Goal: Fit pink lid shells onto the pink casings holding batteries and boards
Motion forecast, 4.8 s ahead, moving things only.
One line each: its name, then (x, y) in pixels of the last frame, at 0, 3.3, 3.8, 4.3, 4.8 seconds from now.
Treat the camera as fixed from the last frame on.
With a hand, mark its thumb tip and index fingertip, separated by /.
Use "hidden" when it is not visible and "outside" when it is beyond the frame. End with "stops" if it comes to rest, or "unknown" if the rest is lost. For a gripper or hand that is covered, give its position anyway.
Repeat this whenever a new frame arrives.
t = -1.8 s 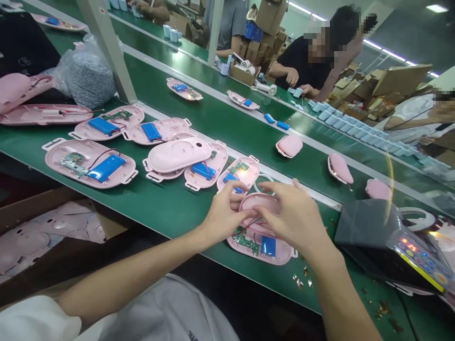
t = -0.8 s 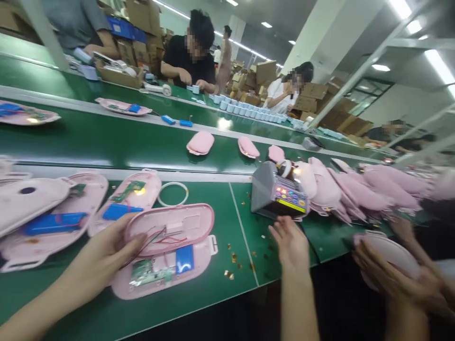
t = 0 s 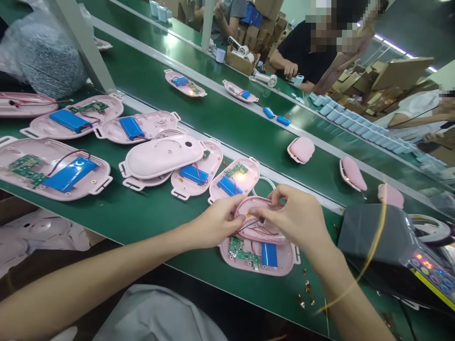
pink casing with battery and board: (185, 83) (261, 241) (268, 251) (274, 256) (285, 266)
left hand: (246, 219)/(255, 217) (296, 275)/(289, 272) (295, 290)/(282, 286) (272, 270)/(261, 269) (268, 229)/(271, 237)

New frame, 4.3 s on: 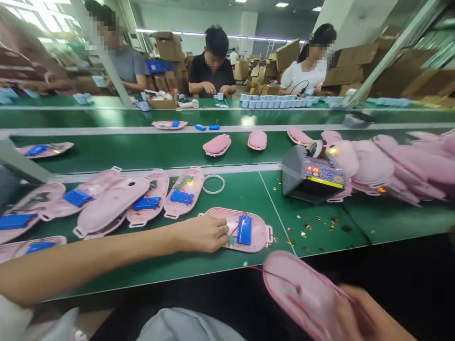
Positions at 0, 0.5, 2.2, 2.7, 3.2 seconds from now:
pink lid shell with wires: hidden (235, 199) (227, 207) (234, 204) (226, 201)
left hand: (227, 238)/(221, 243) (204, 211)/(208, 215) (214, 203)/(213, 209) (219, 202)/(219, 206) (216, 202)/(220, 203)

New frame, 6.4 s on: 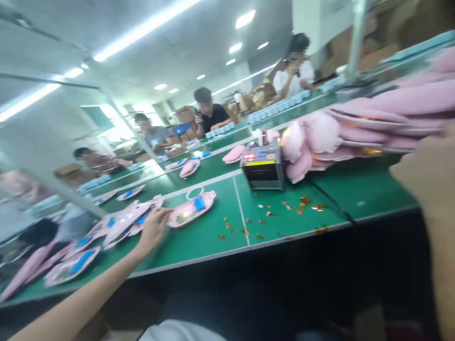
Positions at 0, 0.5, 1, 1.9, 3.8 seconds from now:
pink casing with battery and board: (191, 209) (187, 210) (165, 213) stops
pink lid shell with wires: hidden hidden (219, 236) (169, 199) (177, 205)
left hand: (177, 209)/(177, 213) (163, 204)/(164, 208) (151, 216)/(155, 221) (153, 204)/(157, 205) (167, 206)/(177, 205)

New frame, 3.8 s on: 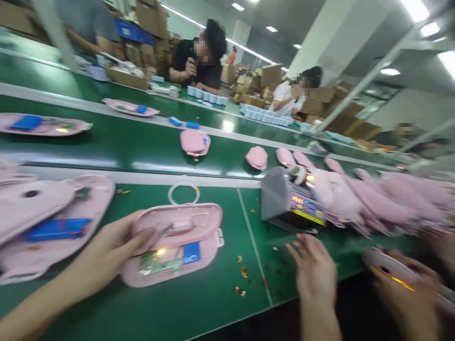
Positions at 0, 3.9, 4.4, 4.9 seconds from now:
pink casing with battery and board: (44, 124) hidden (200, 272) (197, 267)

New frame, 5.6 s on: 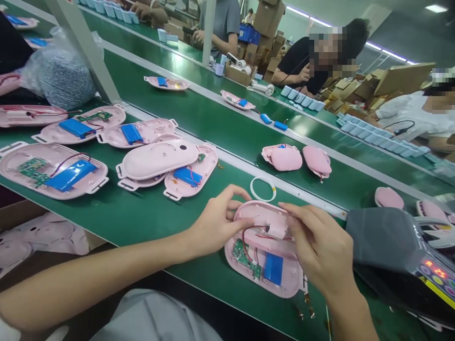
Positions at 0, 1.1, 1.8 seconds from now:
pink lid shell with wires: (267, 227) (271, 228) (255, 227)
left hand: (262, 224)/(251, 206) (264, 224)/(262, 214) (250, 220)/(253, 223)

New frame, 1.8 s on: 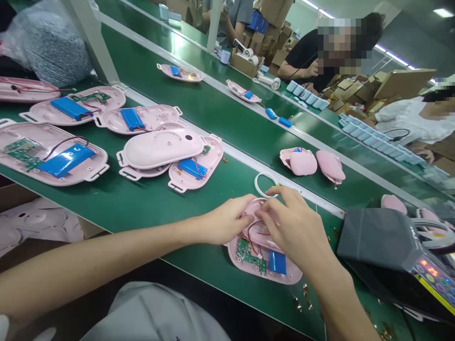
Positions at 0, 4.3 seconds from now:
pink casing with battery and board: (181, 73) (276, 256)
left hand: (258, 216)/(260, 218) (272, 241)/(259, 232)
right hand: (265, 207)/(268, 214) outside

